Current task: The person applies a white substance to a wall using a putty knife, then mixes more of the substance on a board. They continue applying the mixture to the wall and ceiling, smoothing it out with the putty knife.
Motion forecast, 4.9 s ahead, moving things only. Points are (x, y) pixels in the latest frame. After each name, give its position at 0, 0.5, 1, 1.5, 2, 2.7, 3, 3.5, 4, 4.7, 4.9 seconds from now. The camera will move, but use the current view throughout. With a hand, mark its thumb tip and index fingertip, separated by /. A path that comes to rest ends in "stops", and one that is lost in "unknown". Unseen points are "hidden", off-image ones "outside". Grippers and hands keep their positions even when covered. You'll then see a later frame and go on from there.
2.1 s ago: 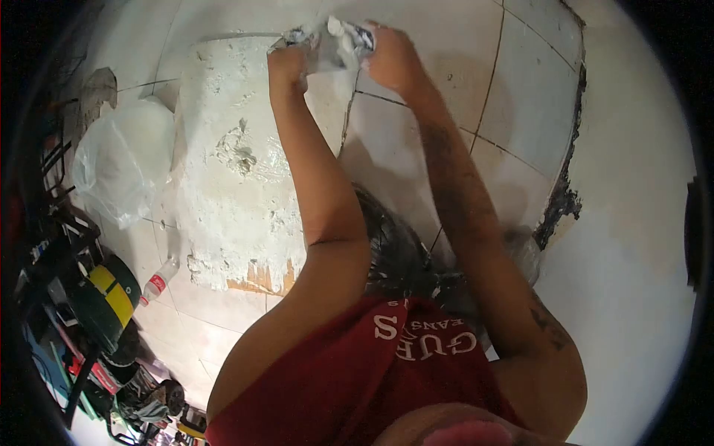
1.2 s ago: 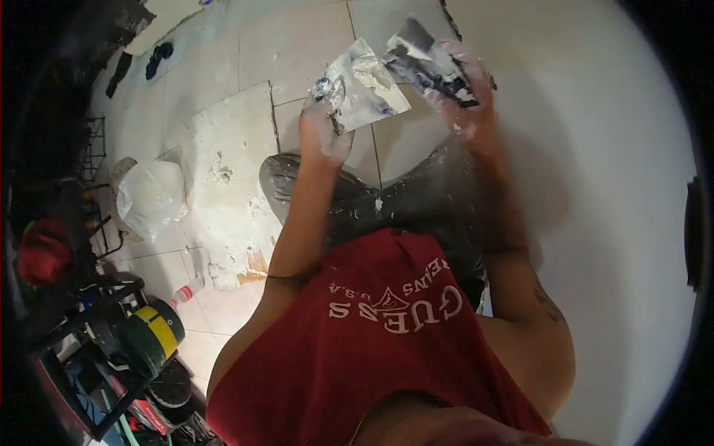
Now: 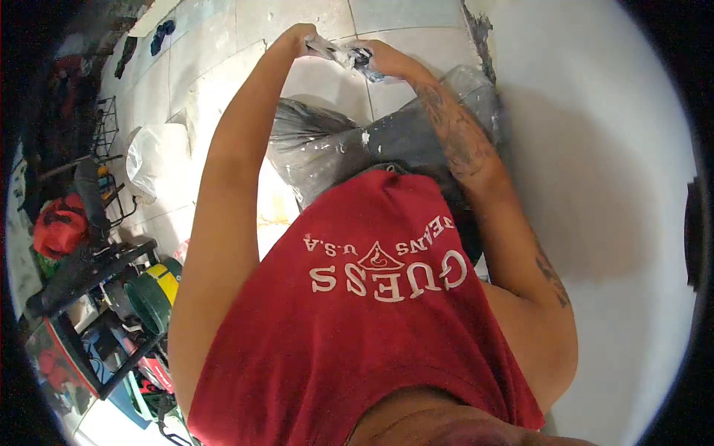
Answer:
pale metal scraper blade: (322, 48) (317, 28) (334, 26) (311, 34) (304, 30) (333, 32) (305, 54) (210, 141) (202, 147) (237, 176) (237, 176)
dark blue scraper blade: (363, 61) (410, 9) (393, 15) (355, 51) (358, 43) (376, 11) (335, 47) (211, 107) (210, 127) (236, 116) (229, 114)
left hand: (316, 47)/(317, 46) (299, 28)/(306, 21) (307, 34)/(312, 27) (296, 35)/(291, 31) (292, 40)/(286, 33) (299, 46)/(303, 40) (280, 64)/(286, 51) (199, 150)/(198, 145) (201, 157)/(198, 153) (161, 163)/(158, 160) (164, 155)/(162, 158)
right hand: (368, 65)/(344, 48) (419, 32)/outside (412, 36)/(381, 5) (385, 66)/(354, 46) (394, 52)/(350, 35) (393, 32)/outside (360, 53)/(319, 38) (228, 104)/(219, 100) (213, 131)/(212, 127) (238, 114)/(238, 104) (231, 112)/(230, 103)

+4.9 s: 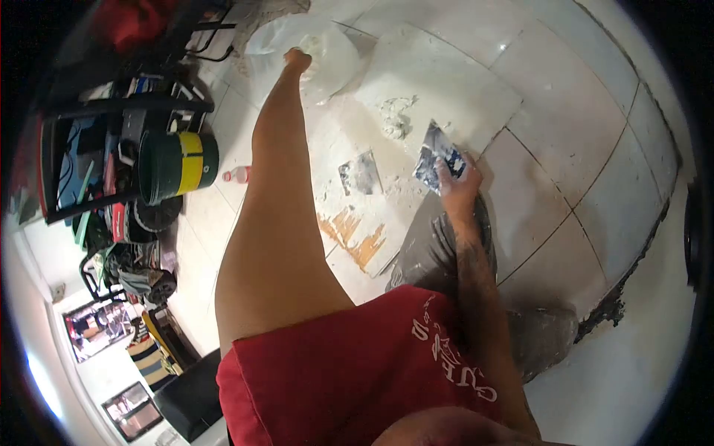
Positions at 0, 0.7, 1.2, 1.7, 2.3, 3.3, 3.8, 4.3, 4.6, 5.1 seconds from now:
dark blue scraper blade: (438, 158) (438, 149) (436, 150) (441, 161) (442, 159) (419, 123) (391, 154) (397, 120) (409, 111) (403, 125)
left hand: (306, 54)/(300, 53) (325, 48)/(321, 51) (294, 54)/(304, 53) (369, 88)/(371, 94) (376, 100)/(371, 96) (290, 192)/(288, 189) (295, 201)/(293, 200) stops
right hand: (443, 161)/(453, 148) (443, 157)/(449, 144) (440, 156)/(448, 141) (445, 162)/(456, 145) (447, 162)/(457, 143) (424, 138)/(422, 124) (381, 162)/(381, 158) (395, 117)/(397, 104) (401, 108)/(402, 93) (403, 133)/(398, 125)

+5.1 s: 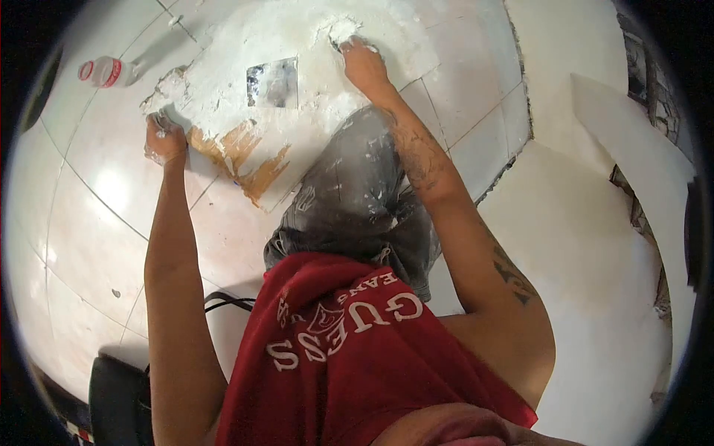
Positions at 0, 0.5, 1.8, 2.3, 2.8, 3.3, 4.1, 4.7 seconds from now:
dark blue scraper blade: (355, 46) (356, 38) (372, 18) (359, 43) (360, 10) (362, 34) (363, 27) (364, 2)
right hand: (353, 53)/(346, 43) (363, 41)/(354, 32) (381, 28)/(366, 18) (376, 47)/(360, 38) (370, 15)/(356, 6) (372, 39)/(360, 33) (373, 35)/(366, 28) (374, 8)/(368, 1)

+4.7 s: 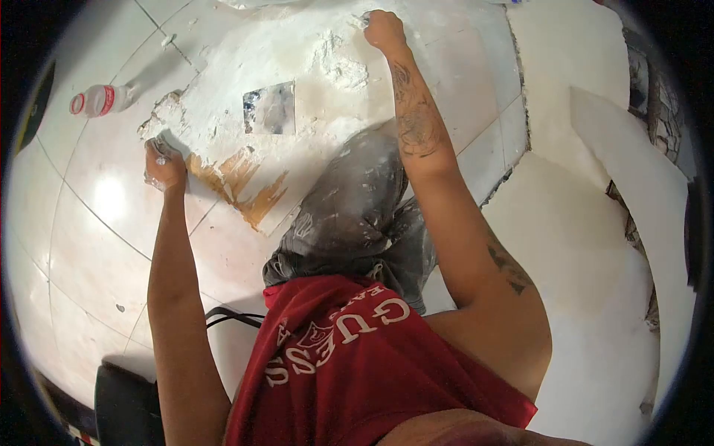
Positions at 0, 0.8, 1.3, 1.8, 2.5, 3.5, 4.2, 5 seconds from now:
dark blue scraper blade: (363, 20) (338, 55) (377, 34) (398, 54) (396, 60) (389, 55) (358, 74) (376, 52)
right hand: (373, 26)/(367, 18) (356, 55)/(338, 48) (391, 48)/(378, 34) (386, 68)/(372, 52) (402, 66)/(394, 61) (394, 61)/(383, 48) (373, 72)/(359, 60) (381, 56)/(375, 43)

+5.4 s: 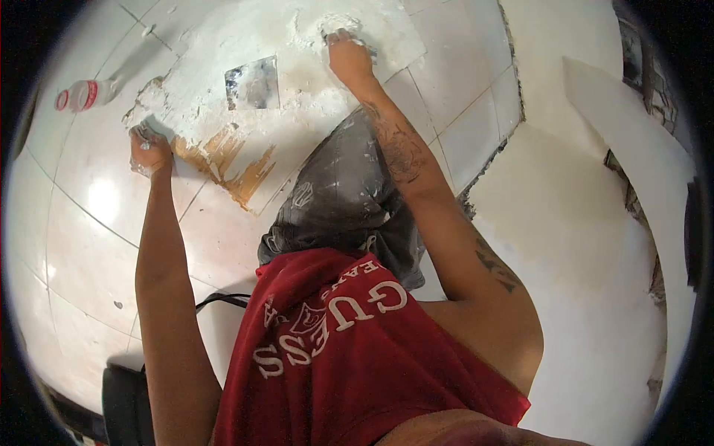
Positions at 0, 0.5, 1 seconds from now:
dark blue scraper blade: (347, 40) (348, 25) (364, 18)
right hand: (338, 48)/(335, 39) (356, 37)/(350, 25) (371, 28)/(362, 17)

